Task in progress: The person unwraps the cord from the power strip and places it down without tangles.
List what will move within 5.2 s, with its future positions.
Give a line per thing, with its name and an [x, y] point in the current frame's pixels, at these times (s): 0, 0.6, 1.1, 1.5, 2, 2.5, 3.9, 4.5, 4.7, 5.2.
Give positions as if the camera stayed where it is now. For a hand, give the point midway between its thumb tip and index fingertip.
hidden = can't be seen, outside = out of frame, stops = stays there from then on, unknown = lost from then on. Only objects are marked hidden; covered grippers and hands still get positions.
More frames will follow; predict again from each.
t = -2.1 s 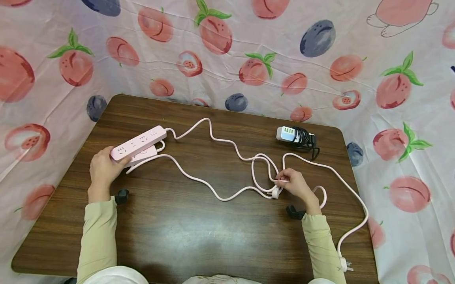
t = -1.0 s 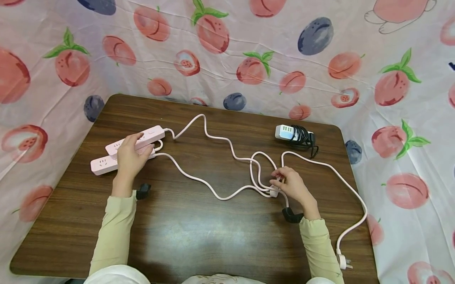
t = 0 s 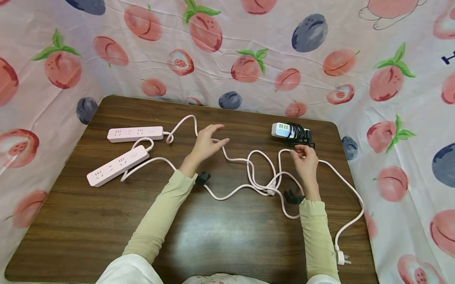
white power strip with black cord: [291, 132] [291, 132] [291, 132] [291, 132] [291, 132] [291, 131] [291, 133] [283, 132] [278, 131] [264, 129]
left hand: [219, 133] [247, 130] [256, 127] [260, 128] [264, 127] [270, 127] [272, 135] [268, 132] [263, 131] [248, 129]
right hand: [286, 149] [293, 141] [298, 138] [300, 136] [301, 135] [302, 134] [298, 137] [296, 137] [295, 135] [290, 129]

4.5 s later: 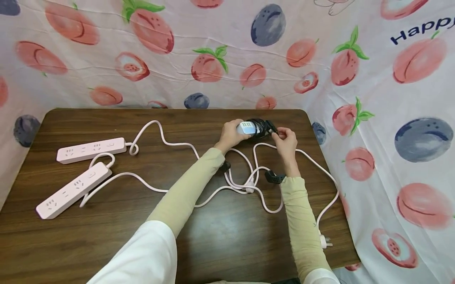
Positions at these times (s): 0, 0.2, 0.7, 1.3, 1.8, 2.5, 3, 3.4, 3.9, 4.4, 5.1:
white power strip with black cord: [255, 128] [249, 127] [234, 128] [213, 131] [204, 137] [203, 143] [207, 146] [207, 147] stops
left hand: [239, 129] [233, 129] [216, 129] [190, 136] [180, 142] [177, 148] [180, 152] [180, 153] [182, 155] stops
right hand: [267, 131] [266, 130] [259, 125] [239, 122] [228, 126] [213, 132] [216, 138] [217, 141] [219, 144] [218, 142] [222, 150]

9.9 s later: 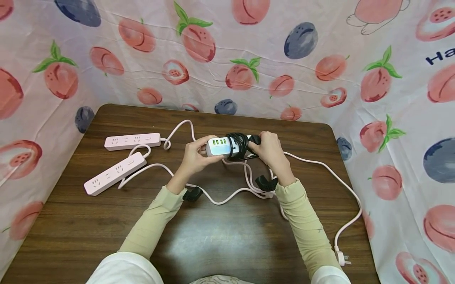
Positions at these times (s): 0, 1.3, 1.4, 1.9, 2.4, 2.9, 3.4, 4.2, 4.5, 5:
white power strip with black cord: [236, 145] [239, 144] [239, 143] [240, 145] [239, 146] [233, 138] [221, 128] [226, 138] [218, 128] [203, 121]
left hand: [212, 148] [215, 147] [215, 147] [216, 149] [215, 148] [210, 141] [196, 135] [201, 143] [193, 135] [179, 129]
right hand: [245, 144] [249, 140] [249, 139] [249, 143] [248, 141] [247, 131] [253, 152] [290, 130] [279, 153] [311, 150]

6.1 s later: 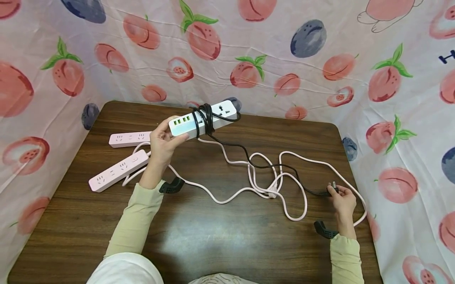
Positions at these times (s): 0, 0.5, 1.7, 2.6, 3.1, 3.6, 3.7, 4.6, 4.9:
white power strip with black cord: [203, 120] [207, 121] [215, 133] [219, 144] [215, 131] [214, 131] [213, 130] [215, 141] [207, 128]
left hand: [178, 127] [182, 128] [187, 133] [192, 141] [188, 133] [186, 132] [186, 132] [188, 139] [181, 131]
right hand: [323, 186] [320, 192] [218, 153] [244, 129] [251, 146] [244, 152] [244, 154] [284, 125] [281, 154]

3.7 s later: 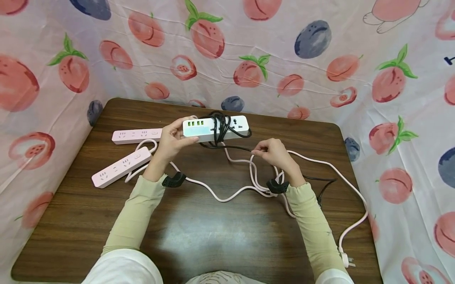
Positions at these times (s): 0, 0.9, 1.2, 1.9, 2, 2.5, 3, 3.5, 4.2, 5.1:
white power strip with black cord: [216, 128] [218, 139] [210, 126] [207, 122] [208, 122] [210, 123] [209, 122] [213, 124] [216, 129] [206, 126]
left hand: [189, 129] [191, 137] [184, 129] [179, 126] [180, 126] [182, 126] [182, 126] [185, 127] [188, 130] [179, 128]
right hand: [246, 153] [287, 124] [284, 153] [290, 153] [292, 154] [289, 157] [285, 161] [268, 148] [223, 144] [258, 130]

